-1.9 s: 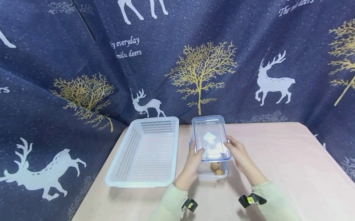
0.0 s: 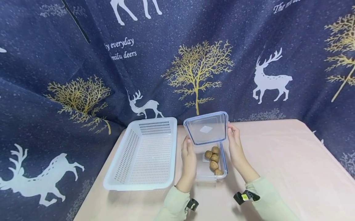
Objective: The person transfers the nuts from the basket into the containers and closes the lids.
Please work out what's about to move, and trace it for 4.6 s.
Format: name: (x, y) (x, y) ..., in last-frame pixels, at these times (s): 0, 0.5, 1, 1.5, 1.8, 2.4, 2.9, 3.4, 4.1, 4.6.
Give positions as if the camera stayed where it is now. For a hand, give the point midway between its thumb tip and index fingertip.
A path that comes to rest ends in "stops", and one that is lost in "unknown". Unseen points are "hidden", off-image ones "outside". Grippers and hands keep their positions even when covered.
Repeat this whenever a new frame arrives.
clear plastic lid with blue rim: (206, 128) (210, 138) (211, 143) (209, 147) (207, 151) (206, 153) stops
left hand: (187, 138) (184, 142) (189, 143) (188, 145) (188, 147) (188, 150) (188, 150) stops
right hand: (229, 128) (230, 132) (226, 136) (224, 138) (222, 143) (220, 146) (220, 147) (223, 150) (226, 150) (222, 151)

